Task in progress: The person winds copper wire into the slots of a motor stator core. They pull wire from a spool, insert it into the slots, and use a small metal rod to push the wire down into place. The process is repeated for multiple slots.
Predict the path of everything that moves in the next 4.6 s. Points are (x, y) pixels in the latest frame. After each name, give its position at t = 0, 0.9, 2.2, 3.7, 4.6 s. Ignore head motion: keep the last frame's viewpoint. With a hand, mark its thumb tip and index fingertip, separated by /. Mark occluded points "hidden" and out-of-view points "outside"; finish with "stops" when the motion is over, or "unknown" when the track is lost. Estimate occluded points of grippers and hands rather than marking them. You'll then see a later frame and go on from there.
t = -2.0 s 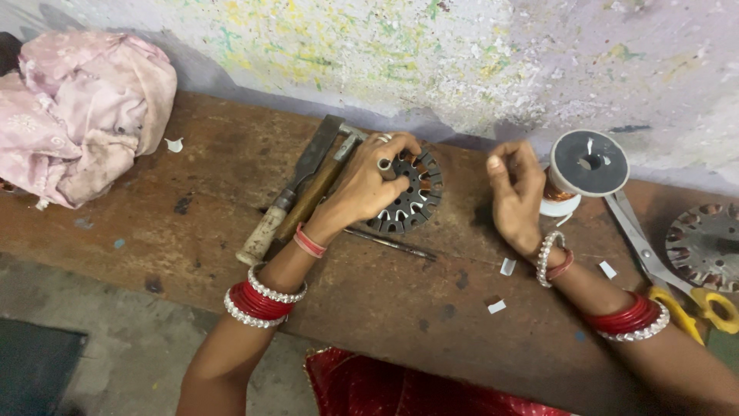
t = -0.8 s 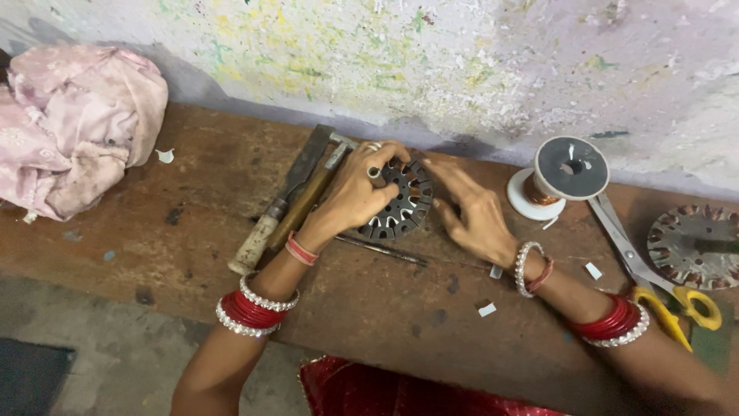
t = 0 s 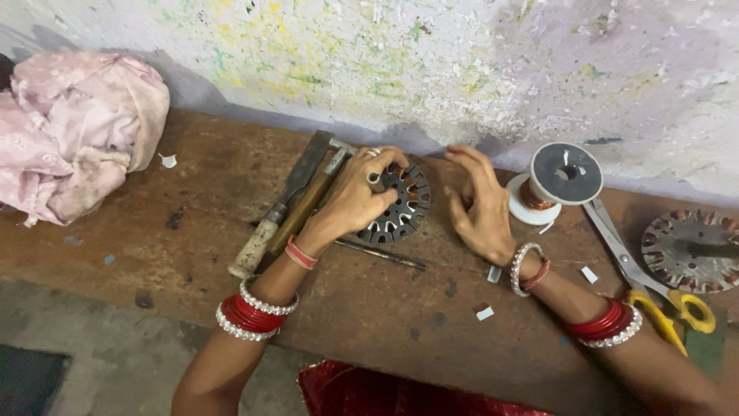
white spool of copper wire: (552, 186) (552, 186) (552, 186) (513, 137) (529, 146)
left hand: (392, 195)/(400, 169) (391, 194)/(399, 167) (465, 231)/(476, 230) (490, 210)/(454, 138) (492, 221)/(497, 223)
right hand: (454, 193)/(453, 154) (439, 217)/(425, 166) (463, 207)/(460, 201) (498, 184)/(555, 129) (507, 191)/(582, 142)

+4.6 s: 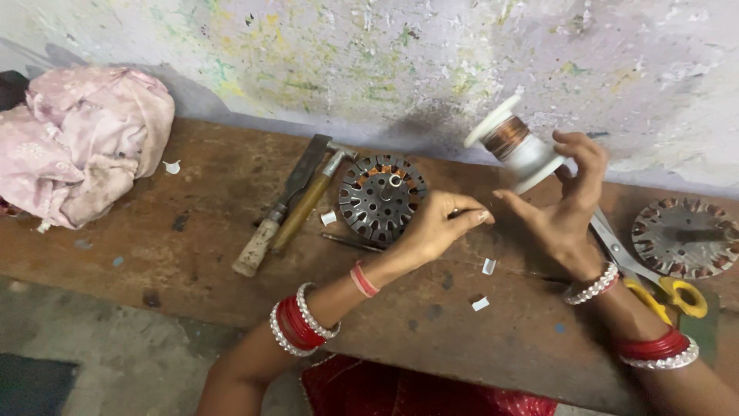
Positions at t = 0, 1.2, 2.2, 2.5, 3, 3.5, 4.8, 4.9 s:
white spool of copper wire: (515, 144) (528, 153) (562, 188) (517, 188) (521, 228) (529, 170) (525, 194) (518, 189)
left hand: (483, 218)/(489, 220) (485, 224)/(484, 237) (480, 212)/(482, 227) (475, 204)/(479, 220) (474, 208)/(473, 216) (483, 231)/(483, 237) (477, 228)/(449, 159) (479, 229)/(447, 157)
right hand: (497, 188)/(563, 138) (570, 154)/(567, 131) (617, 157)/(559, 148) (524, 195)/(530, 160) (534, 216)/(511, 190) (575, 153)/(557, 146) (553, 159)/(555, 149) (555, 156)/(550, 153)

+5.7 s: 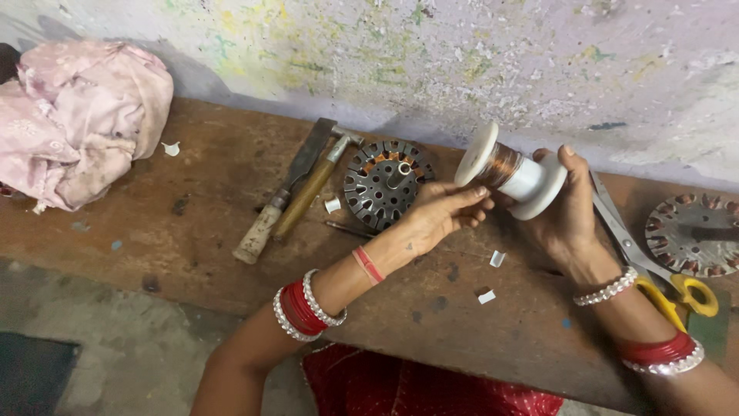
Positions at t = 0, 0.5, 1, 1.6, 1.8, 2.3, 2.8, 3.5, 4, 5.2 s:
white spool of copper wire: (510, 171) (500, 169) (504, 166) (529, 154) (530, 155) (559, 162) (564, 200) (594, 192) (594, 192) (551, 131)
left hand: (478, 196)/(484, 197) (492, 203)/(489, 194) (484, 197)/(484, 197) (492, 221)/(488, 218) (486, 226)/(481, 229) (508, 272)/(503, 277) (493, 204)/(493, 207) (477, 174)/(479, 178) (471, 170)/(474, 174) (235, 65)/(231, 52)
right hand: (566, 151)/(533, 154) (535, 170)/(549, 161) (539, 172)/(554, 164) (598, 146)/(574, 143) (594, 146)/(576, 145) (600, 133)/(607, 128) (529, 160)/(542, 131) (508, 184)/(529, 175) (531, 148)/(533, 99) (575, 118)/(586, 110)

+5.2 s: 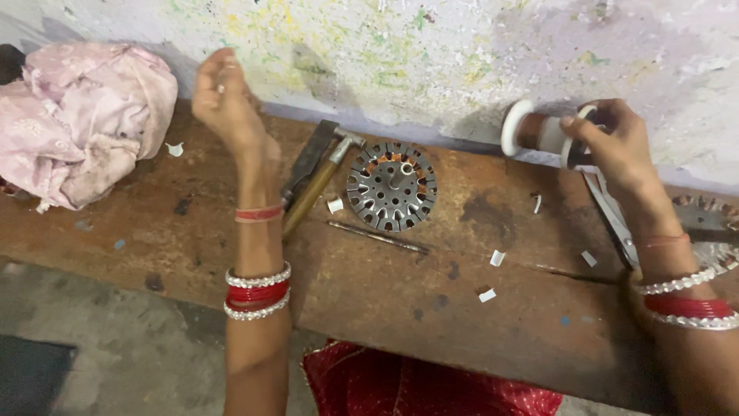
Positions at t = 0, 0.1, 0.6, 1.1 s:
white spool of copper wire: (545, 133) (548, 128) (548, 112) (571, 97)
left hand: (238, 66)/(234, 54) (222, 77)/(216, 70) (278, 80)/(274, 66) (369, 124)/(364, 141)
right hand: (570, 121)/(580, 114) (580, 112)/(581, 110) (587, 109)/(587, 102) (624, 98)/(586, 99)

